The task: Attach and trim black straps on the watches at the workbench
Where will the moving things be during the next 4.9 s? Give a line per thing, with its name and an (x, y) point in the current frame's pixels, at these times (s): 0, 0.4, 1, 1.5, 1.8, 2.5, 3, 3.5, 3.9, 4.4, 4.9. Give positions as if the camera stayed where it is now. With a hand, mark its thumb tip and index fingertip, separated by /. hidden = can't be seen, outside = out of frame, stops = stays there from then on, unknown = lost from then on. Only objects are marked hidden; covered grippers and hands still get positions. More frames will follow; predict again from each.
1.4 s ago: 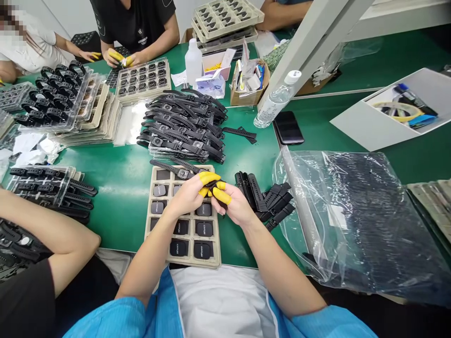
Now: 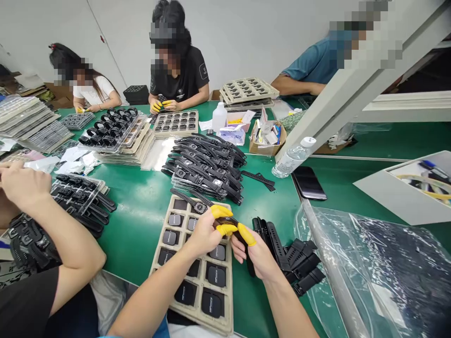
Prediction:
black smartwatch: (224, 223) (184, 198) (231, 229) (231, 229) (223, 216) (231, 227) (230, 226) (234, 225) (206, 206) (181, 199) (180, 204)
pair of black watch straps: (243, 243) (219, 216) (240, 241) (240, 239) (239, 232) (237, 233) (235, 232) (238, 238) (222, 217) (193, 206) (192, 208)
left hand: (232, 223)/(229, 219) (188, 191)/(182, 192) (223, 231)/(240, 220) (226, 232)/(243, 223) (225, 222)/(236, 212) (226, 228)/(241, 219) (226, 228)/(238, 219) (233, 232)/(243, 214) (198, 208)/(203, 206) (169, 197)/(171, 200) (176, 195)/(172, 195)
right hand: (236, 226)/(235, 240) (232, 234)/(239, 247) (231, 234)/(235, 244) (232, 235)/(236, 244) (240, 228)/(245, 241) (239, 226)/(241, 234) (236, 226)/(238, 233) (244, 229)/(241, 232) (232, 232)/(228, 229) (277, 230)/(281, 229) (273, 237)/(273, 241)

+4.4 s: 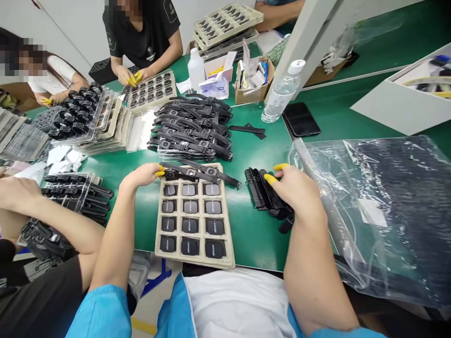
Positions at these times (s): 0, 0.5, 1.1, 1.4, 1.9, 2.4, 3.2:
black smartwatch: (211, 189) (211, 189) (214, 186) (213, 180) (217, 182) (220, 188) (223, 192)
pair of black watch straps: hidden (265, 185) (282, 162) (244, 168) (227, 199) (226, 204) (229, 201)
left hand: (158, 173)/(162, 176) (166, 170)/(163, 171) (214, 193)/(211, 195) (216, 187)/(215, 182) (219, 190)/(218, 185) (213, 194)/(227, 180) (217, 193)/(231, 183)
right hand: (269, 177)/(273, 175) (266, 184)/(265, 188) (273, 160)/(278, 160) (282, 183)/(261, 186) (217, 193)/(220, 192) (219, 194)/(224, 206) (224, 193)/(231, 211)

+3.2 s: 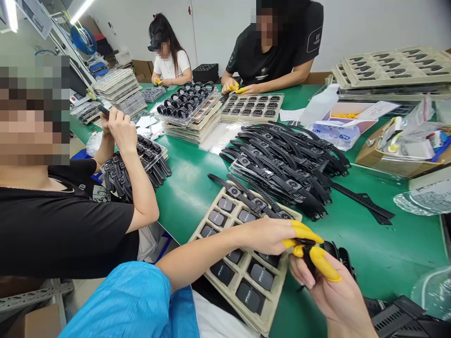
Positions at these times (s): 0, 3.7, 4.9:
black smartwatch: (302, 244) hidden (277, 210)
pair of black watch straps: (311, 261) hidden (304, 252)

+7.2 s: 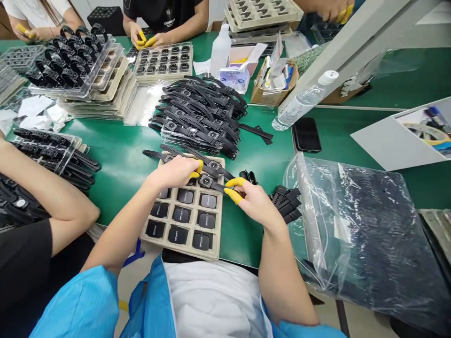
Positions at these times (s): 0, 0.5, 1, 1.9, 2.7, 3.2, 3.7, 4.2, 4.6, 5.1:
black smartwatch: (188, 182) (188, 182) (186, 177) (221, 178) (223, 182) (223, 181) (219, 185) (221, 183) (218, 179) (190, 159)
pair of black watch straps: hidden (258, 192) (269, 178) (228, 194) (230, 194) (233, 194) (231, 197) (232, 197) (233, 195) (215, 183)
left hand: (189, 171)/(195, 173) (189, 178)/(187, 177) (185, 180)/(184, 183) (215, 182)/(227, 172) (215, 184)/(232, 174) (219, 185)/(230, 175) (216, 190)/(223, 181) (217, 188)/(224, 180) (221, 184)/(227, 172) (203, 157)/(189, 156)
right hand: (227, 190)/(225, 189) (255, 182)/(257, 182) (274, 176)/(273, 174) (223, 187)/(221, 187) (228, 183)/(226, 189) (230, 181)/(228, 188) (226, 181)/(223, 191) (228, 179)/(223, 189) (232, 180)/(224, 184) (219, 188)/(217, 199)

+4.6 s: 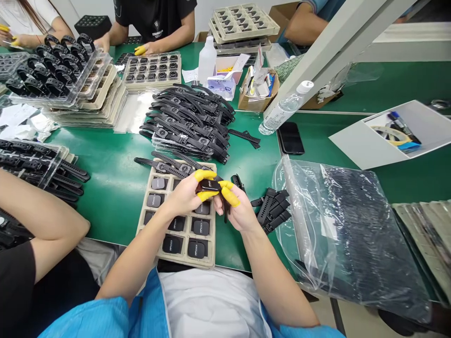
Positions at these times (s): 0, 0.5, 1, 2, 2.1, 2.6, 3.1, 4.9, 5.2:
black smartwatch: (209, 186) (182, 167) (201, 173) (218, 188) (218, 187) (218, 188) (211, 197) hidden hidden
black smartwatch: (159, 183) (159, 183) (159, 183) (159, 183) (159, 183) (159, 183) (159, 183) (186, 178) (202, 179)
pair of black watch straps: (225, 202) (206, 190) (217, 190) (224, 196) (224, 195) (221, 197) (219, 201) hidden hidden
pair of black watch straps: hidden hidden hidden hidden hidden hidden hidden (261, 175) (208, 204)
left hand: (213, 191)/(217, 179) (193, 165)/(180, 164) (202, 173)/(202, 163) (211, 193)/(224, 178) (211, 194)/(221, 179) (215, 197)/(225, 180) (195, 203)/(207, 192) (193, 181)/(190, 178) (209, 184)/(207, 177)
right hand: (223, 187)/(216, 190) (211, 195)/(209, 206) (225, 188)/(224, 190) (221, 187)/(224, 194) (220, 187)/(222, 194) (222, 187)/(222, 194) (214, 201)/(211, 203) (263, 183)/(258, 176) (246, 205)/(222, 206)

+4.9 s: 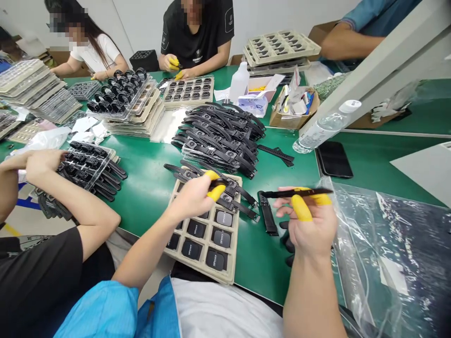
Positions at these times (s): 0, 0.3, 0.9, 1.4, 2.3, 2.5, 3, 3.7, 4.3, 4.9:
black smartwatch: (214, 185) (228, 189) (231, 191) (238, 198) (233, 199) (227, 196) (216, 182) (234, 203) (235, 207) (220, 188)
pair of black watch straps: (295, 192) (234, 213) (241, 208) (247, 214) (244, 214) (245, 220) (235, 214) (240, 217) (240, 218) (236, 197)
left hand: (219, 189)/(217, 186) (235, 195)/(234, 188) (230, 197)/(238, 188) (228, 200)/(248, 192) (232, 204)/(242, 194) (241, 203)/(235, 198) (222, 182)/(223, 177) (229, 206)/(246, 199) (233, 208)/(243, 200) (216, 193)/(228, 184)
right hand: (297, 200)/(292, 193) (275, 218)/(248, 217) (244, 205)/(236, 206) (241, 204)/(239, 208) (242, 201)/(240, 210) (243, 201)/(239, 213) (239, 204)/(238, 206) (238, 205)/(238, 215) (239, 203)/(241, 214) (238, 204)/(234, 205)

